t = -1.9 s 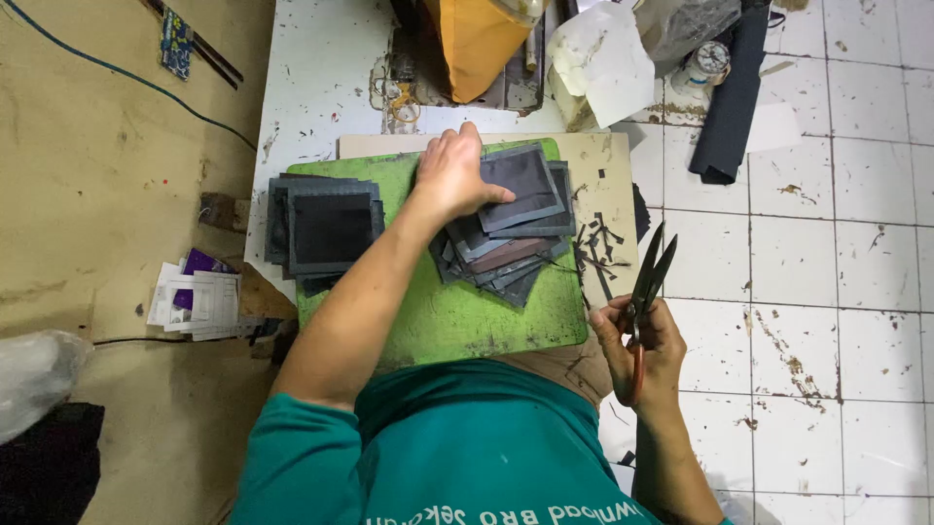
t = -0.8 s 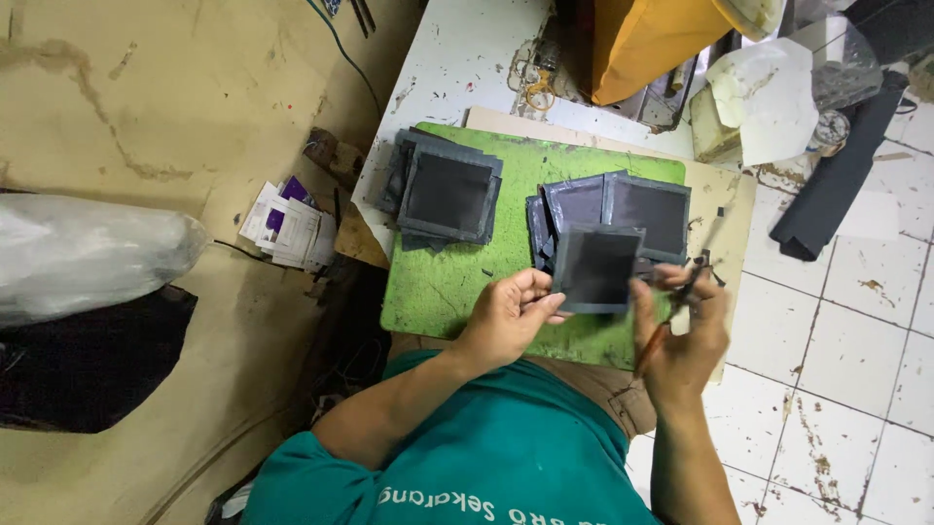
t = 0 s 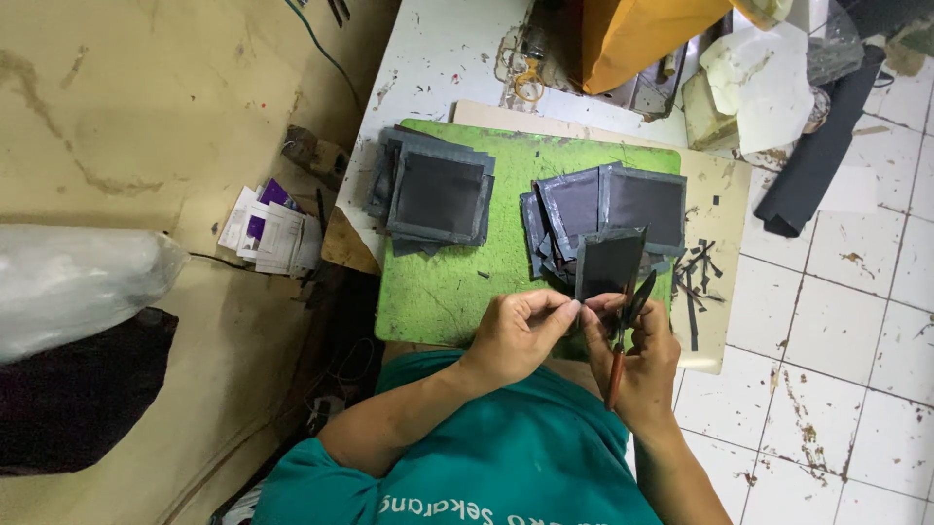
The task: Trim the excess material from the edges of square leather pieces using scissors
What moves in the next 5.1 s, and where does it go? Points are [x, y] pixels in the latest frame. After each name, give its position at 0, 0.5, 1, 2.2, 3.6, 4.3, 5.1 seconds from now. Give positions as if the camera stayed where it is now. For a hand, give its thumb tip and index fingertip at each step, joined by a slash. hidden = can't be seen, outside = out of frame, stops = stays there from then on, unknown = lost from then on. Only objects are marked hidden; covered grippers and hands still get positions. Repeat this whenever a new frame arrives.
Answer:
large scissors with reddish-brown handles: [625, 324] [636, 320] [630, 335] [593, 388] [607, 370] [656, 348] [694, 312]
black leather square with gray border: [609, 267] [610, 272] [613, 271] [608, 269] [633, 261] [623, 274] [615, 297]
left hand: [575, 307]/[583, 314] [569, 307]/[581, 320] [583, 315]/[588, 326] [563, 294]/[569, 301] [587, 295]/[595, 301] [587, 314]/[595, 317] [599, 304]/[599, 289]
right hand: [583, 309]/[607, 309] [596, 314]/[611, 308] [596, 318]/[612, 312] [620, 386]/[571, 411] [631, 369]/[578, 389] [647, 345]/[624, 343] [638, 317]/[655, 295]

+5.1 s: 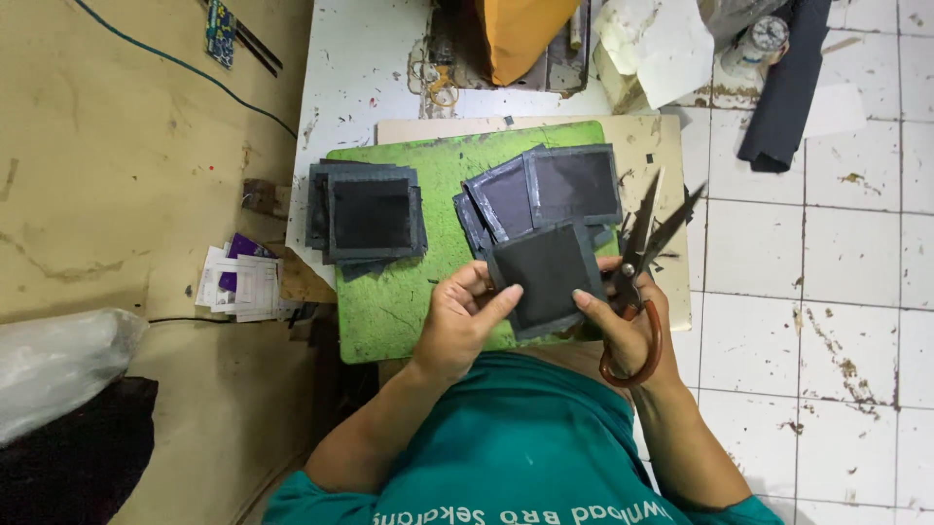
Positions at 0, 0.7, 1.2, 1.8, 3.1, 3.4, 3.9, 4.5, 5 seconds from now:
large scissors with reddish-brown handles: [630, 274] [648, 219] [545, 293] [544, 298] [574, 305] [573, 306] [576, 291] [559, 364] [551, 366]
black leather square with gray border: [547, 277] [558, 278] [535, 254] [539, 253] [547, 261] [549, 264] [542, 263] [550, 267] [568, 274]
left hand: [525, 287]/[524, 273] [504, 277]/[509, 265] [509, 291]/[515, 275] [512, 293]/[518, 280] [523, 293]/[534, 286] [525, 301]/[537, 294] [519, 298]/[527, 303] [496, 275]/[506, 270] [505, 283]/[515, 285]
right hand: [577, 292]/[593, 266] [585, 237]/[612, 211] [510, 281]/[530, 283] [522, 284]/[529, 280] [540, 290]/[558, 290] [545, 296]/[560, 294] [539, 293]/[551, 284] [585, 370]/[537, 385] [584, 369]/[533, 387]

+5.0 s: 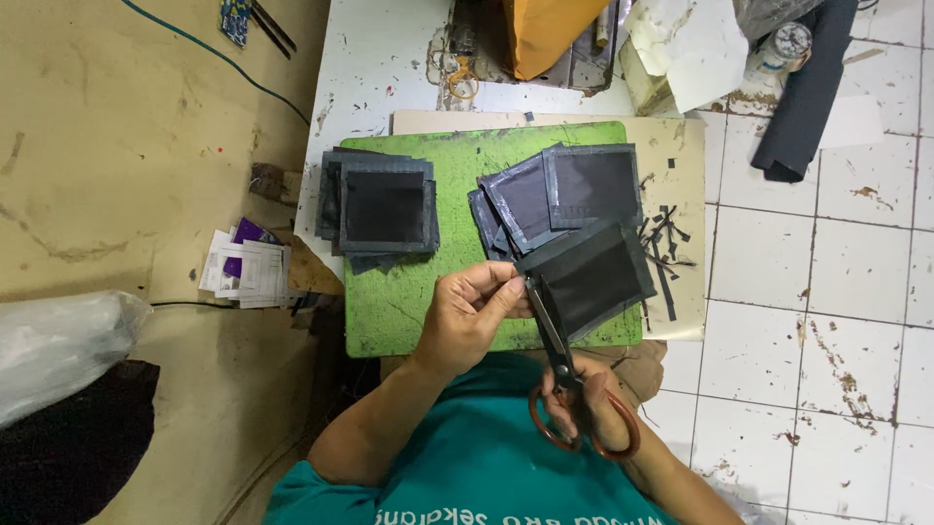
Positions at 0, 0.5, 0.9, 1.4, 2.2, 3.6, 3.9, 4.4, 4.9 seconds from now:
large scissors with reddish-brown handles: [563, 372] [564, 360] [568, 363] [573, 359] [613, 361] [620, 392] [621, 396] [628, 393] [627, 389]
black leather square with gray border: [587, 279] [590, 279] [581, 280] [555, 281] [550, 258] [568, 262] [567, 263] [571, 262] [573, 259]
left hand: [522, 285]/[532, 288] [530, 294]/[547, 286] [529, 290]/[541, 289] [510, 278]/[516, 287] [540, 316]/[533, 321] [575, 313]/[578, 306] [576, 314]/[580, 310] [583, 304]/[577, 315] [586, 302]/[582, 310]
right hand: [599, 377]/[542, 391] [600, 366]/[542, 385] [589, 363]/[545, 384] [603, 352]/[555, 385] [642, 368]/[586, 382] [652, 386]/[596, 411] [666, 380]/[599, 419] [673, 387]/[611, 419] [674, 375]/[616, 419]

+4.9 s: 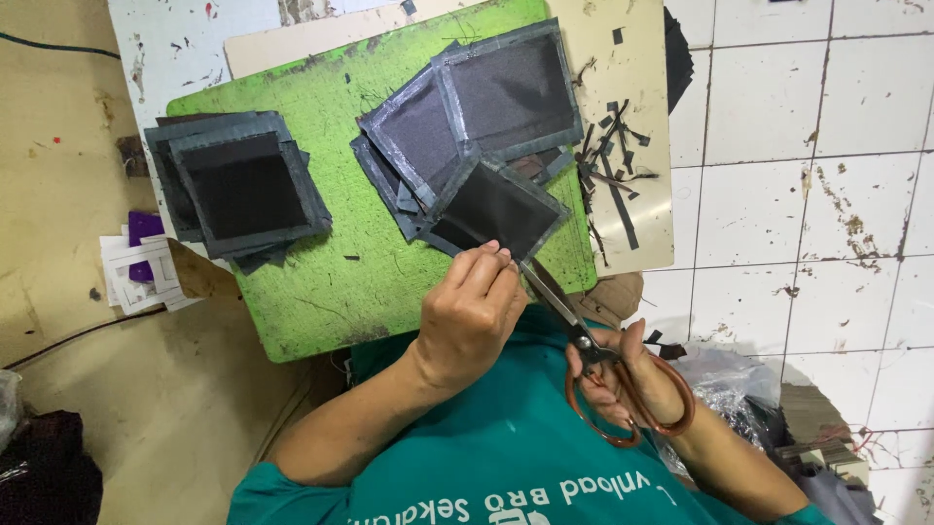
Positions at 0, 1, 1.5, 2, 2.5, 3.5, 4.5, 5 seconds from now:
large scissors with reddish-brown handles: [584, 344] [582, 337] [586, 339] [633, 303] [601, 313] [611, 211] [513, 376] [510, 357]
black leather square with gray border: [493, 211] [492, 209] [492, 209] [492, 211] [491, 213] [517, 261] [488, 199] [493, 198]
left hand: [516, 265]/[513, 274] [514, 265]/[515, 268] [515, 256]/[516, 250] [510, 260]/[517, 252] [510, 261]/[515, 252] [506, 320]/[514, 318] [422, 233]/[434, 220] [425, 232]/[434, 220]
right hand: [634, 325]/[575, 375] [641, 325]/[568, 360] [642, 331]/[560, 351] [702, 299]/[603, 318] [659, 299]/[571, 307] [561, 257]/[578, 228] [559, 385]/[502, 389] [554, 369]/[499, 373]

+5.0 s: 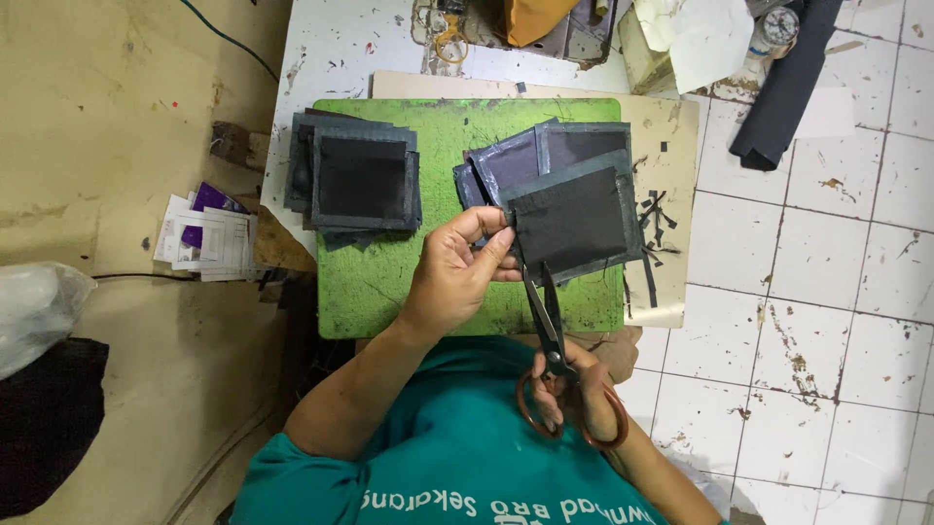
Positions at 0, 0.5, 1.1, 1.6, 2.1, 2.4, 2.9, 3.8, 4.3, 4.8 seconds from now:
large scissors with reddish-brown handles: [555, 357] [552, 352] [554, 348] [554, 339] [555, 338] [559, 335] [559, 336] [553, 348] stops
black leather square with gray border: [572, 222] [574, 225] [581, 225] [582, 235] [584, 238] [590, 249] [584, 248] [581, 259] stops
left hand: [512, 236]/[517, 230] [513, 239]/[520, 231] [519, 239]/[524, 234] [524, 249]/[532, 240] [526, 257]/[533, 245] [533, 262]/[541, 254] [531, 259]/[541, 252] [526, 269]/[532, 253] [529, 273]/[536, 256] [528, 272]/[538, 257]
right hand: [599, 366]/[535, 376] [586, 367]/[528, 366] [580, 371]/[530, 369] [582, 358]/[529, 357] [584, 363]/[528, 356] [588, 355]/[530, 354] [591, 354]/[532, 360] [589, 359]/[528, 371] stops

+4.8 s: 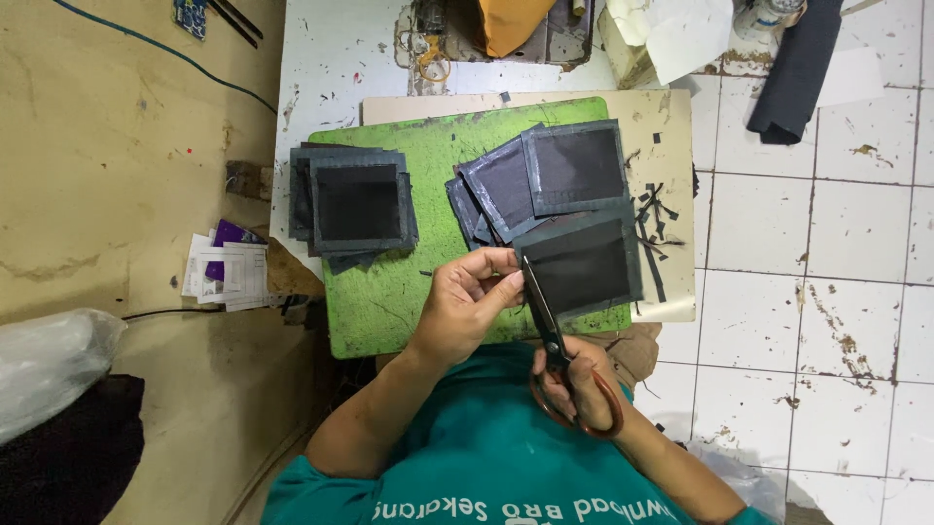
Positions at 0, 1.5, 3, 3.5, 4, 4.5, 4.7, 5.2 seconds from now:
large scissors with reddish-brown handles: [553, 346] [553, 351] [561, 363] [557, 357] [618, 274] [603, 271] [598, 278] [598, 296]
black leather square with gray border: [578, 262] [579, 249] [577, 274] [584, 284] [552, 273] [553, 264] [557, 265] [552, 273]
left hand: [522, 278]/[531, 263] [529, 261]/[535, 263] [523, 278]/[535, 283] [526, 282]/[538, 287] [507, 268]/[517, 266] [526, 292]/[536, 276] [524, 291]/[529, 281] [511, 278]/[519, 273]
right hand: [582, 360]/[532, 372] [601, 354]/[530, 380] [602, 371]/[538, 388] [592, 369]/[534, 382] [565, 288]/[574, 277] [547, 279]/[562, 268] [548, 289]/[568, 275] [546, 315]/[560, 298]

